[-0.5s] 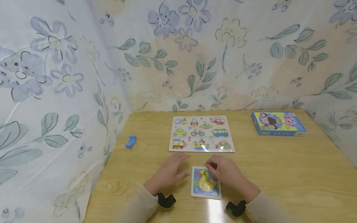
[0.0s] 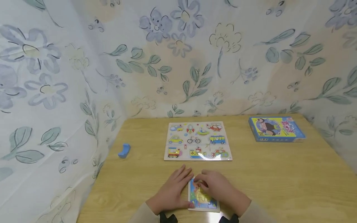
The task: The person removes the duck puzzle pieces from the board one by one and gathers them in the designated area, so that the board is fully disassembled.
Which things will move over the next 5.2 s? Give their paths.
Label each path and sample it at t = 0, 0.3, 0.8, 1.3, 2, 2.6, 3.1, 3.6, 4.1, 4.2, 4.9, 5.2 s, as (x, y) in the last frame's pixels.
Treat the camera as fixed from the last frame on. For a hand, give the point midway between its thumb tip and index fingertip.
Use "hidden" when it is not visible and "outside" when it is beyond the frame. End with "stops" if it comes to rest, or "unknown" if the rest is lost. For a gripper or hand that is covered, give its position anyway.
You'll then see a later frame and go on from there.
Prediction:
blue and orange duck beak puzzle piece: (194, 184) (194, 184) (194, 184) (194, 184) (193, 184) (193, 181) (196, 181) (229, 173) stops
right hand: (197, 185) (193, 185) (192, 181) (192, 183) (194, 184) (191, 182) (196, 181) (228, 171) (217, 173) (206, 177) (196, 186) (200, 180)

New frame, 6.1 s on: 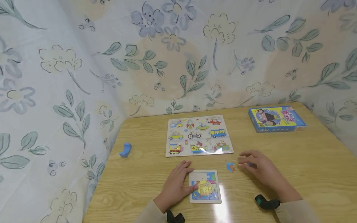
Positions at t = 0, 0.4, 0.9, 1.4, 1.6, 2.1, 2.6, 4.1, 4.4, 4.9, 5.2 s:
blue and pink corner puzzle piece: (211, 177) (211, 177) (212, 177) (214, 174) (241, 160) (259, 165) stops
blue, green and yellow edge puzzle piece: (195, 183) (195, 183) (195, 183) (195, 183) (195, 183) (195, 183) (195, 183) (193, 188) (194, 187) (231, 184) (235, 189)
right hand: (240, 167) (206, 177) (207, 180) (213, 175) (237, 163) (255, 166) unknown

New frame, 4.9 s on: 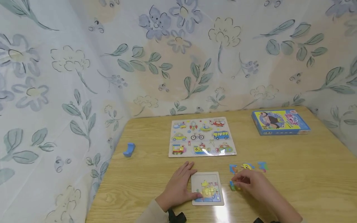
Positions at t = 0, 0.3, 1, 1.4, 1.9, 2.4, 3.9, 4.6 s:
yellow cross-shaped puzzle piece: (206, 188) (206, 188) (206, 188) (205, 186) (204, 187) (205, 183) (250, 185) (250, 185)
right hand: (234, 184) (238, 191) (212, 182) (203, 188) (203, 191) (205, 183) (214, 186) (214, 192)

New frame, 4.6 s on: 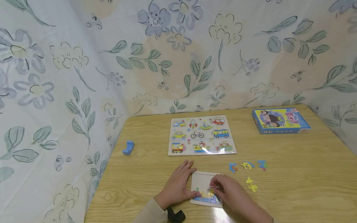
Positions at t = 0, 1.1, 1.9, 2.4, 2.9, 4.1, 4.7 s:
pink and yellow duck tail puzzle piece: (214, 188) (261, 185) stops
blue and green corner puzzle piece: (197, 198) (197, 198) (197, 198) (195, 194) (195, 193) (236, 191) (235, 204)
right hand: (214, 191) (260, 182) (195, 195) (194, 195) (195, 195) (236, 191) (236, 207)

